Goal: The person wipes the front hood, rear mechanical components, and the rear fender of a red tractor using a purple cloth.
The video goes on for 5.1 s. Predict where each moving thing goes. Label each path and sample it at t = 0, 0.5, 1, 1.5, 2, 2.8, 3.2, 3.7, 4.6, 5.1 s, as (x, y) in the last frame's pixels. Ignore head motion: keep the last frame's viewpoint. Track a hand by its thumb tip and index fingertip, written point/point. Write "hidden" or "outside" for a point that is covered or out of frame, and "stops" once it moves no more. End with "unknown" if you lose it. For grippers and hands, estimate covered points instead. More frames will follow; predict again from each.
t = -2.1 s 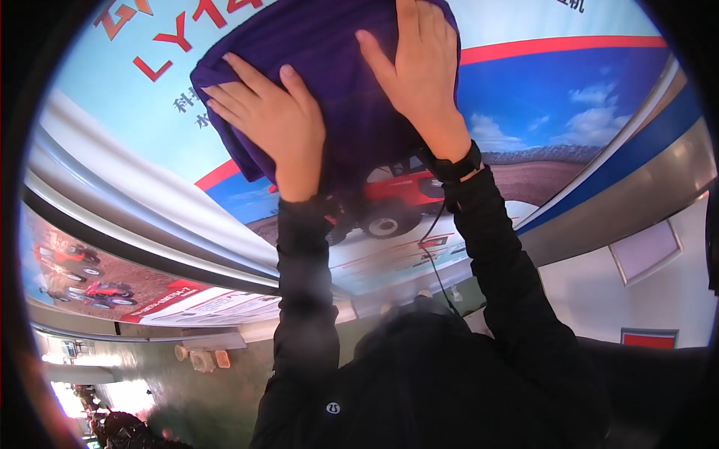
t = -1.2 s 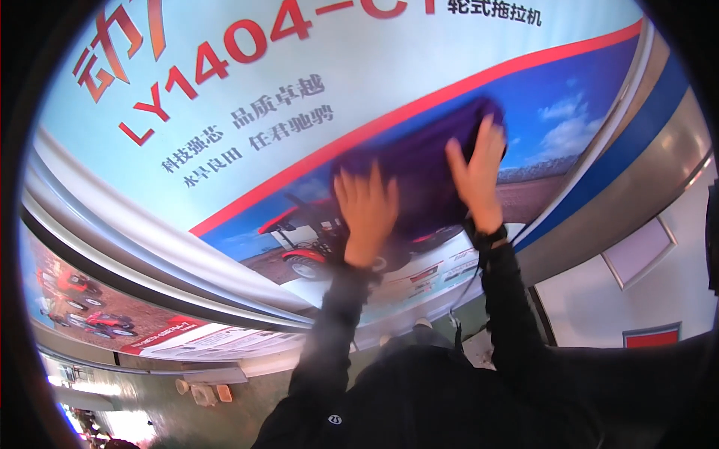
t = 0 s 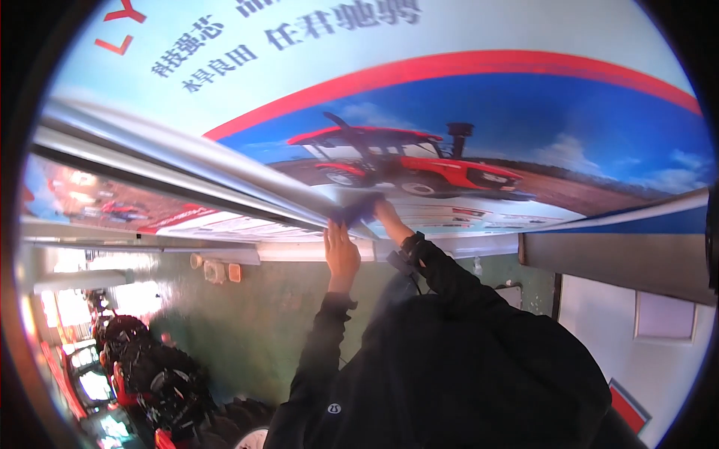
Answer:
purple cloth: (359, 209) (403, 184) (538, 200) (342, 237) (255, 360) (200, 356) (172, 358) (165, 355) (167, 386) (179, 417)
left hand: (348, 240)/(341, 219) (390, 202)/(378, 175) (487, 237)/(501, 211) (337, 277)/(308, 264) (253, 377)/(240, 373) (217, 388)/(213, 387) (189, 388)/(188, 392) (166, 363)/(167, 360) (170, 375)/(178, 386) (194, 426)/(194, 427)
right hand: (361, 209)/(364, 207) (434, 189)/(422, 191) (565, 181)/(558, 175) (389, 219)/(388, 196) (265, 331)/(256, 322) (186, 311)/(180, 308) (155, 324)/(156, 324) (168, 353)/(163, 345) (160, 387)/(161, 390) (165, 408)/(166, 411)

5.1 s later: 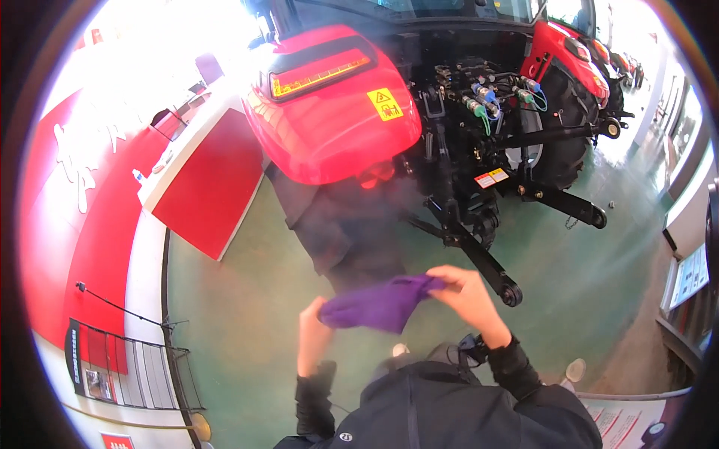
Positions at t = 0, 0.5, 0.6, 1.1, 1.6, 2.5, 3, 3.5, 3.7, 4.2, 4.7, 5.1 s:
purple cloth: (380, 303) (349, 107) (345, 113) (335, 94) (310, 58) (301, 40) (302, 62) (331, 95) (349, 144) (364, 129) (365, 139) (373, 210)
left hand: (336, 311)/(336, 307) (294, 144)/(302, 98) (309, 149)/(313, 110) (303, 109)/(315, 90) (277, 68)/(284, 59) (272, 51)/(284, 42) (272, 77)/(286, 53) (289, 118)/(304, 100) (304, 167)/(316, 150) (332, 170)/(341, 146) (341, 185)/(348, 159) (348, 240)/(355, 226)
right hand: (432, 293)/(425, 276) (409, 93)/(408, 56) (393, 107)/(385, 68) (369, 78)/(351, 69) (346, 40)/(330, 38) (329, 31)/(313, 30) (339, 56)/(319, 47) (365, 105)/(346, 98) (387, 153)/(371, 143) (395, 111)/(381, 101) (394, 126)/(383, 114) (401, 208)/(390, 194)

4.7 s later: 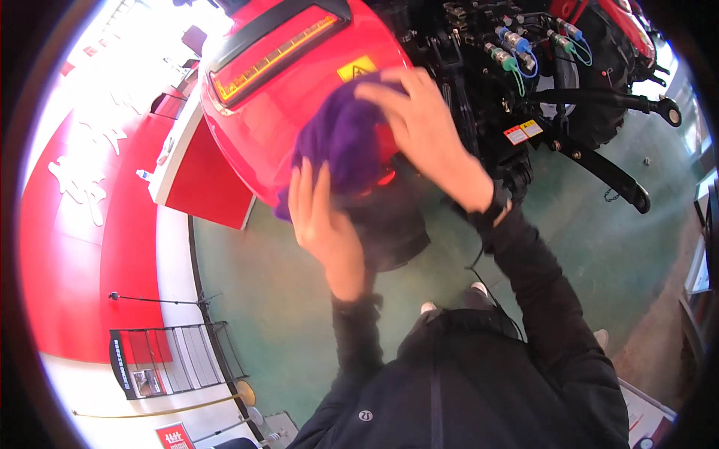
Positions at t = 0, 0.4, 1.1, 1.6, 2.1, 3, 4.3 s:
purple cloth: (343, 137) (372, 215) (310, 167) (241, 133) (279, 165) (386, 49) (339, 182)
left hand: (321, 204)/(323, 170) (346, 253)/(353, 235) (272, 205)/(274, 186) (214, 146)/(214, 127) (257, 195)/(247, 169) (404, 51)/(394, 30) (317, 217)/(315, 205)
right hand: (384, 108)/(364, 94) (408, 209)/(392, 196) (365, 162)/(336, 148) (260, 130)/(243, 124) (319, 149)/(297, 138) (416, 55)/(403, 47) (391, 178)/(366, 170)

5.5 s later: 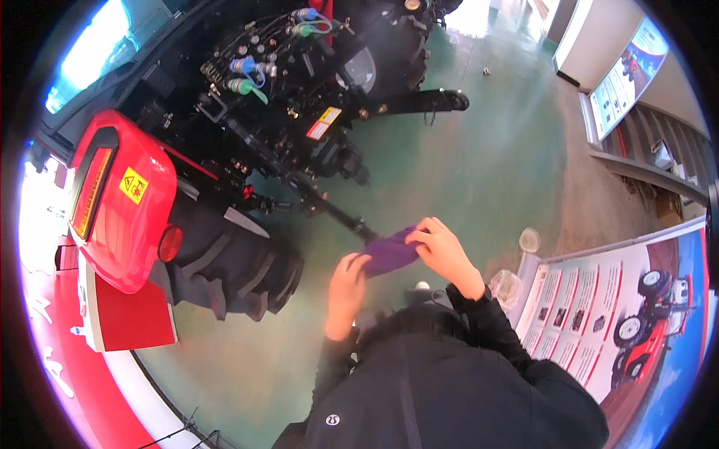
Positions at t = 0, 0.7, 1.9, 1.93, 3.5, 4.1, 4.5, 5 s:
purple cloth: (391, 253) (485, 192) (379, 43) (380, 44) (350, 64) (366, 53) (351, 79) (443, 46)
left hand: (361, 271)/(367, 258) (457, 196)/(465, 187) (374, 43)/(368, 28) (374, 41)/(369, 28) (334, 70)/(333, 57) (376, 59)/(359, 47) (342, 69)/(332, 60) (420, 43)/(424, 32)
right hand: (421, 245)/(412, 243) (511, 201)/(502, 187) (391, 46)/(385, 40) (391, 46)/(385, 41) (384, 58)/(379, 53) (365, 46)/(363, 46) (368, 78)/(367, 79) (495, 35)/(495, 34)

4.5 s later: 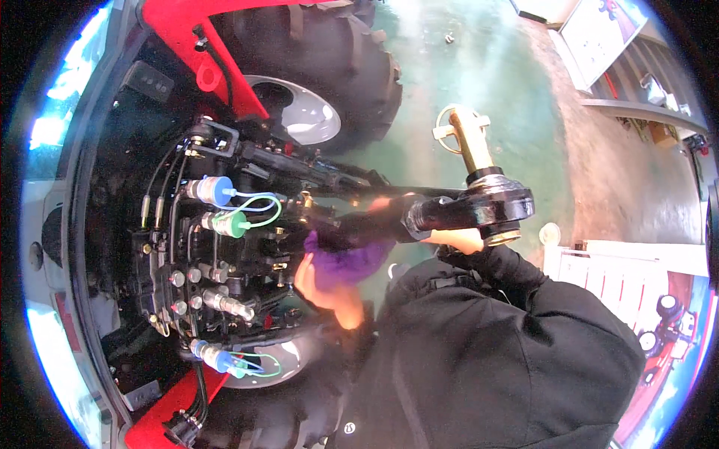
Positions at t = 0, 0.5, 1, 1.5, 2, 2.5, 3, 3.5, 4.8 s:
purple cloth: (348, 258) (518, 245) (465, 213) (469, 204) (469, 260) (492, 152) (455, 207) (493, 213) (401, 196)
left hand: (330, 258)/(311, 261) (490, 288)/(510, 300) (411, 203)/(422, 176) (400, 195)/(415, 172) (448, 244)/(391, 253) (460, 231)/(444, 217) (442, 238)/(431, 222) (479, 227)/(471, 223) (405, 213)/(395, 213)
right hand: (366, 225)/(361, 221) (593, 179)/(590, 166) (482, 224)/(441, 163) (499, 160)/(479, 136) (494, 264)/(518, 219) (517, 132)/(541, 92) (460, 185)/(460, 173) (491, 186)/(486, 157) (402, 189)/(403, 174)

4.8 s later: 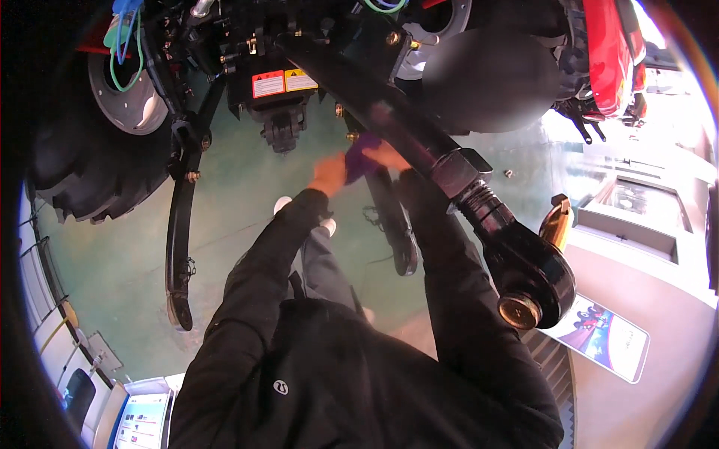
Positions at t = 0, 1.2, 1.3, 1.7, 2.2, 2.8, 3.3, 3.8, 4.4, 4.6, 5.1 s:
purple cloth: (362, 157) (359, 157) (365, 174) (399, 247) (397, 244) (406, 296) (453, 359) (474, 393) (462, 441) stops
left hand: (345, 167)/(341, 157) (348, 175)/(344, 165) (350, 193)/(346, 184) (366, 264)/(357, 259) (365, 253)/(358, 247) (399, 306)/(388, 295) (455, 361)/(454, 346) (481, 379)/(482, 377) (472, 425)/(469, 429) (473, 431)/(467, 433) (463, 441)/(460, 446)
right hand: (370, 155)/(384, 153) (366, 159)/(388, 150) (370, 172)/(393, 162) (407, 245)/(424, 234) (414, 244)/(423, 251) (419, 293)/(412, 297) (453, 364)/(447, 364) (470, 398)/(464, 404) (457, 445)/outside (462, 447)/outside (467, 442)/outside

